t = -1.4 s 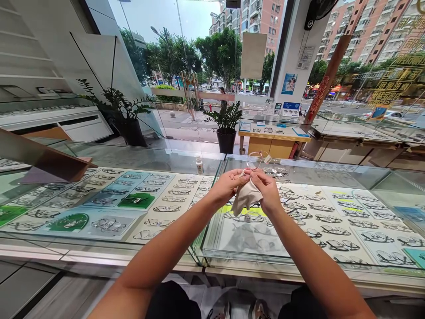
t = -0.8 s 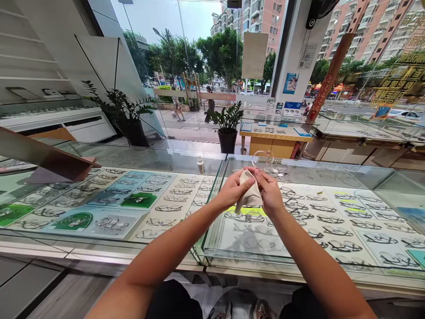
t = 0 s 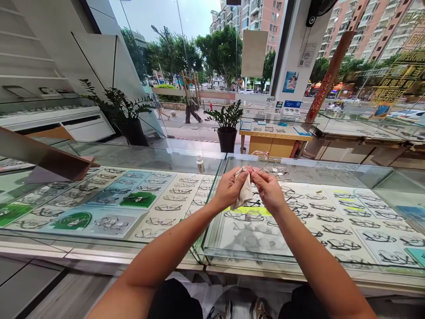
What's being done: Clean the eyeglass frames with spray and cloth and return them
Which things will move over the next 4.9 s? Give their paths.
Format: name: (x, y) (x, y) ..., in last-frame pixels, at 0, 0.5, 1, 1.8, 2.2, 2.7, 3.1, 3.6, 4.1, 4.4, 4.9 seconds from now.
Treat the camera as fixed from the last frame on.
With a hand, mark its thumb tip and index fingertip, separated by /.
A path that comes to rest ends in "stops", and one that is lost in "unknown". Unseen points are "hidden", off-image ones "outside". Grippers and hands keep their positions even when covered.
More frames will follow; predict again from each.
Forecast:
beige cleaning cloth: (243, 189) (233, 178) (236, 181) (234, 181) (236, 182) (201, 194) (204, 191) (208, 184) stops
clear pinkish eyeglasses: (254, 168) (253, 167) (244, 172) (243, 174) (242, 175) (247, 173) (245, 173) (244, 175) (248, 149) (260, 119) (258, 126)
left hand: (249, 173)/(253, 176) (232, 158)/(238, 166) (241, 166)/(245, 167) (244, 174)/(243, 173) (239, 163)/(238, 173) (219, 166)/(218, 176) (234, 171)/(229, 156) (249, 182)/(244, 163) (243, 156)/(231, 140) (250, 128)/(236, 113) (248, 137)/(238, 118)
right hand: (251, 174)/(246, 171) (257, 171)/(253, 173) (246, 181)/(242, 184) (245, 182)/(243, 187) (242, 183)/(238, 187) (258, 170)/(255, 175) (258, 172)/(258, 179) (259, 175)/(257, 179) (260, 162)/(267, 145) (274, 132)/(280, 115) (274, 139)/(278, 120)

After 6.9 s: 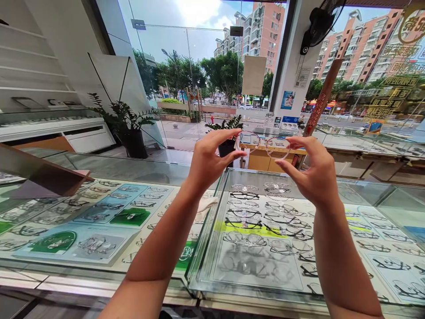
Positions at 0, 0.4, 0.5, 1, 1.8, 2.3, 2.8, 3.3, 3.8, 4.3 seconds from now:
clear pinkish eyeglasses: (262, 144) (265, 142) (265, 142) (262, 142) (261, 141) (262, 140) (261, 141) (259, 142) (262, 146) (261, 161)
left hand: (250, 158)/(243, 133) (249, 156)/(241, 133) (249, 155)/(240, 133) (249, 154)/(241, 132) (247, 150)/(240, 132) (247, 150)/(240, 129) (250, 150)/(236, 128) (252, 150)/(239, 132) (254, 152)/(243, 136) (255, 168)/(254, 148)
right hand: (276, 160)/(284, 140) (278, 157)/(284, 137) (278, 156)/(283, 136) (278, 156)/(281, 135) (278, 156)/(280, 139) (277, 155)/(281, 136) (277, 154)/(279, 132) (279, 150)/(279, 138) (289, 145)/(285, 143) (270, 161)/(269, 162)

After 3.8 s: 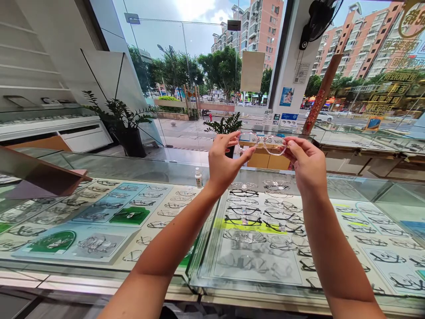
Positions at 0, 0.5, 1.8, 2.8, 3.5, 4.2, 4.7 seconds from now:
clear pinkish eyeglasses: (262, 143) (261, 158) (256, 159) (245, 182) stops
white display case drawer: (272, 302) (272, 302) (272, 302) (272, 302) (272, 302) (279, 302) (283, 312)
left hand: (253, 149)/(242, 133) (255, 165)/(254, 146) (264, 158)/(258, 163) (251, 178)/(247, 175) (252, 181)/(249, 175) (230, 228)/(226, 221) (211, 244)/(209, 223)
right hand: (289, 142)/(285, 140) (270, 158)/(269, 159) (255, 158)/(257, 161) (385, 281)/(381, 292) outside (308, 303)/(306, 309) (311, 318)/outside

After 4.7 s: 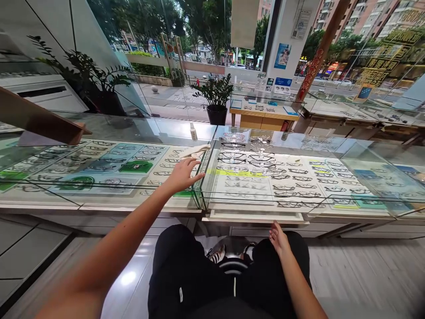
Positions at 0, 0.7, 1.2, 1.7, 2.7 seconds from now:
dark thin-rimmed eyeglasses: (260, 140) (260, 140) (260, 140) (257, 138) (261, 215)
left hand: (204, 172)/(201, 164) (205, 171)/(199, 161) (203, 172)/(197, 162) (202, 172)/(197, 164) (221, 221)/(225, 188)
right hand: (273, 219)/(273, 224) (287, 172)/(289, 179) (262, 140)/(262, 139) (259, 140)/(260, 140) (271, 215)/(267, 214)

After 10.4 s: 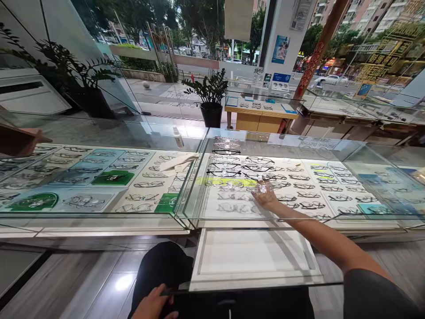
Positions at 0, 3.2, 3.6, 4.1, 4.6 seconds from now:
dark thin-rimmed eyeglasses: hidden (261, 259) (264, 191) (259, 187) hidden

